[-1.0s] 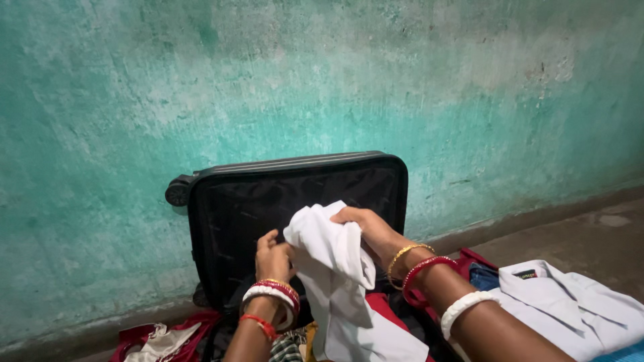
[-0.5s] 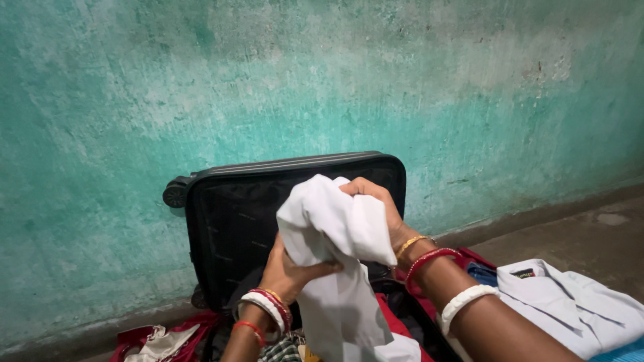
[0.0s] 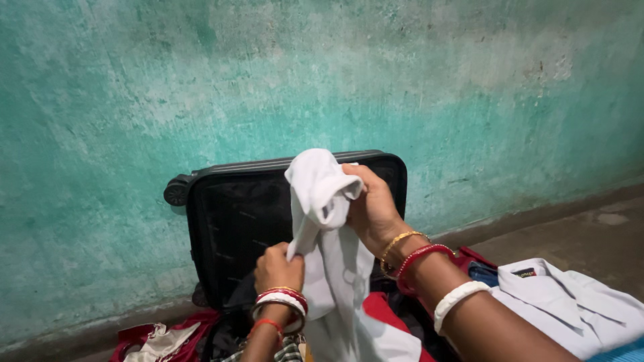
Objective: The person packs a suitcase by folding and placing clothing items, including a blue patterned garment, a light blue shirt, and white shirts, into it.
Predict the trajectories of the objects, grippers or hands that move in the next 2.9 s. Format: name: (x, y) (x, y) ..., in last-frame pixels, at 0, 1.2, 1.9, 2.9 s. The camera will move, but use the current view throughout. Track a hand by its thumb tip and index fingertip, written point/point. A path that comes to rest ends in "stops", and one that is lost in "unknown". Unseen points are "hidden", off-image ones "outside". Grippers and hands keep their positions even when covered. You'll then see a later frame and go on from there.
white collared shirt: (332, 253) (340, 290) (319, 283) (308, 287)
left hand: (297, 255)/(295, 249) (303, 240)/(308, 242) (284, 224)/(310, 222) (292, 225)/(311, 221)
right hand: (349, 165)/(324, 173) (333, 237)/(351, 222) (329, 274)/(326, 264) (324, 273)/(311, 264)

